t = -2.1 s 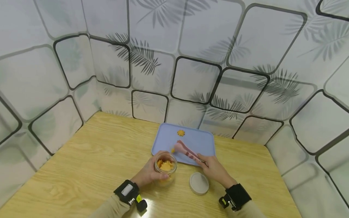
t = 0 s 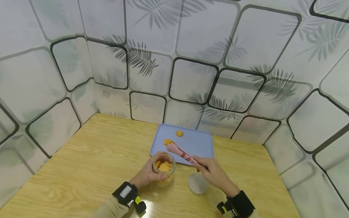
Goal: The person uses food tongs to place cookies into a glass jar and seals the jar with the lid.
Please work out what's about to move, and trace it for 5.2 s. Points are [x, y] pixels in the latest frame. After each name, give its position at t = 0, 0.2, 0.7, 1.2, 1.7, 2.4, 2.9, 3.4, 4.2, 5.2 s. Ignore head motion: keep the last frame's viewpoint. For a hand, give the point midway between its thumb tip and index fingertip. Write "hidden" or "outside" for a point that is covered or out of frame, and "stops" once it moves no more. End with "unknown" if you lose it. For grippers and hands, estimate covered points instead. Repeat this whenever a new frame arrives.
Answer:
pink food tongs: [188, 157] [191, 162] [190, 169] [189, 163] [185, 171] [195, 148] [192, 144] [189, 142] [195, 149] [185, 149]
orange flower-shaped cookie: [179, 134] [179, 134] [179, 134] [179, 134] [179, 134] [179, 134] [179, 134] [180, 132] [177, 142] [175, 143]
right hand: [193, 160] [196, 165] [195, 173] [192, 164] [186, 170] [197, 153] [195, 146] [192, 145] [199, 154] [186, 152]

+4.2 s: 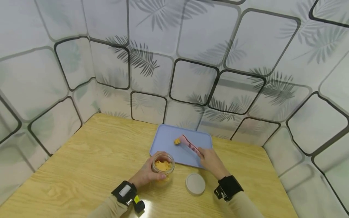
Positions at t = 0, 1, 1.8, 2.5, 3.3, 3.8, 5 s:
pink food tongs: [195, 150] [185, 150] [187, 153] [192, 161] [191, 170] [198, 164] [232, 165]
glass cookie jar: [163, 167] [163, 167] [163, 166] [163, 167] [163, 166] [163, 166] [174, 167]
orange flower-shaped cookie: [177, 142] [175, 143] [171, 145] [167, 147] hidden hidden hidden
left hand: [168, 165] [168, 165] [168, 165] [167, 165] [167, 164] [167, 165] [178, 165]
right hand: [198, 154] [186, 152] [189, 156] [195, 164] [193, 172] [202, 167] [228, 167]

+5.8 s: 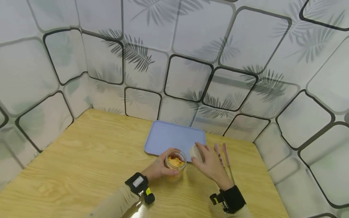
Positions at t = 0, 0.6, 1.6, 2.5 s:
round white jar lid: [196, 154] [175, 159] stops
right hand: [191, 153] [171, 160] [170, 159] [168, 157]

